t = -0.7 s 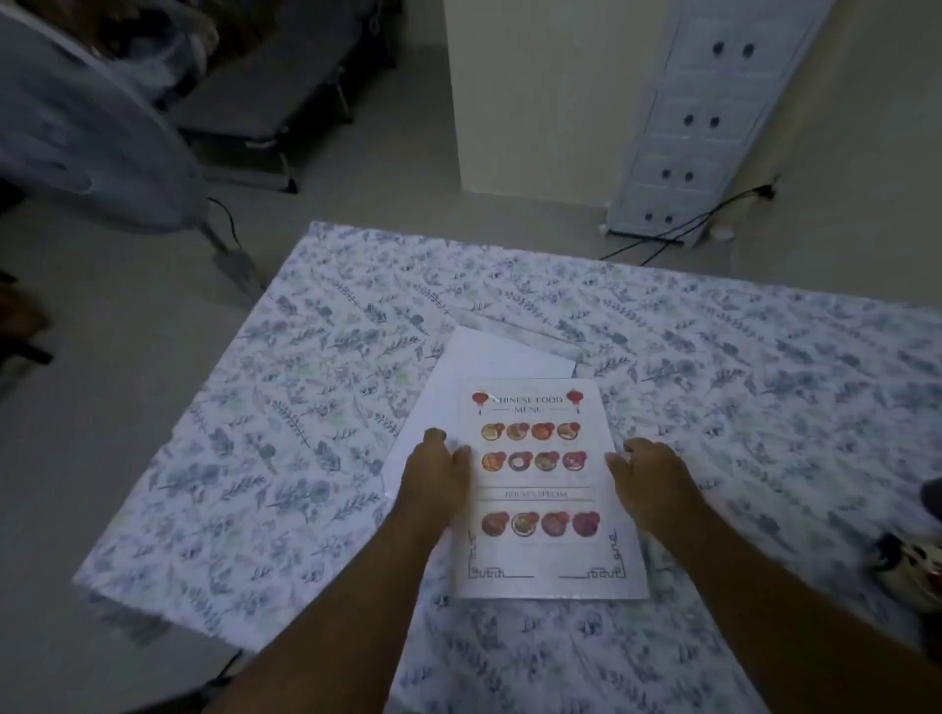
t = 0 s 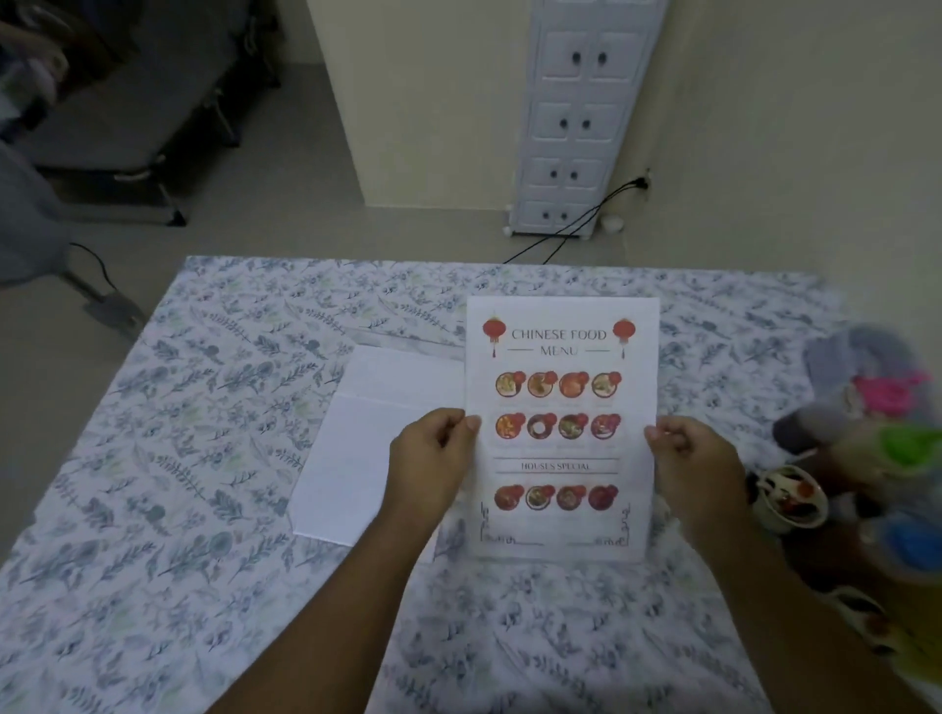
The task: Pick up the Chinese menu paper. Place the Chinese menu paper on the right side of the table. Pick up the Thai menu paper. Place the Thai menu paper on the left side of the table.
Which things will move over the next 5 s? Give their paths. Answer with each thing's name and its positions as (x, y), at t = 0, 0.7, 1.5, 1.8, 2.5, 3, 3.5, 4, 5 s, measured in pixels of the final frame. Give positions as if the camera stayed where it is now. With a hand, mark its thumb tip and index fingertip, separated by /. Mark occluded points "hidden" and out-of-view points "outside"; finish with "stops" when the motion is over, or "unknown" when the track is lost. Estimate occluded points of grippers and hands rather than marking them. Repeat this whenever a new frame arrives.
Chinese food menu in clear stand: (559, 427) (614, 412) stops
Thai food menu in clear stand: (368, 439) (368, 439) (368, 439) (368, 439) (367, 453) (333, 416) (319, 417) stops
left hand: (473, 415)/(479, 426) (523, 419)/(526, 412) (416, 494)/(392, 450) (332, 476)/(300, 440) (271, 467)/(283, 454) (216, 408)/(223, 403) (216, 401)/(232, 392) (209, 409)/(226, 391) (551, 471)/(527, 418)
right hand: (658, 427)/(653, 430) (704, 429)/(709, 439) (478, 524)/(492, 461) (423, 503)/(459, 456) (432, 474)/(425, 459) (422, 411)/(411, 407) (404, 413)/(398, 410) (405, 424)/(401, 415) (665, 503)/(705, 461)

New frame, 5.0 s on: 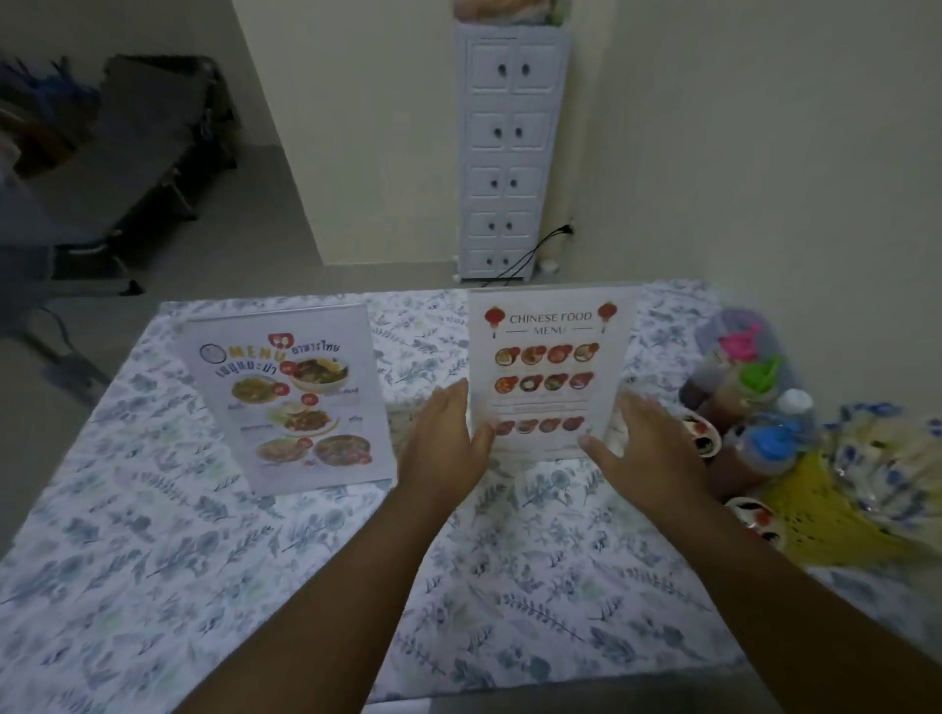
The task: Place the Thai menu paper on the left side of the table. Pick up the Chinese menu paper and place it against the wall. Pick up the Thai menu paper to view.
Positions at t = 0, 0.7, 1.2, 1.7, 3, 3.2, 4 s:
Chinese food menu in clear stand: (545, 377) (595, 257) (666, 242) (672, 240) (599, 287) hidden hidden
Thai food menu in clear stand: (299, 405) (299, 405) (299, 405) (299, 405) (299, 405) (303, 404) (182, 274)
left hand: (494, 413)/(472, 379) (529, 248)/(540, 249) (615, 234)/(631, 226) (613, 232)/(615, 232) (239, 422)/(208, 407) (216, 410)/(217, 404) (110, 275)/(128, 273)
right hand: (584, 429)/(612, 399) (652, 240)/(660, 246) (714, 240)/(722, 246) (707, 243)/(705, 243) (388, 400)/(402, 373) (369, 390)/(378, 401) (239, 276)/(237, 281)

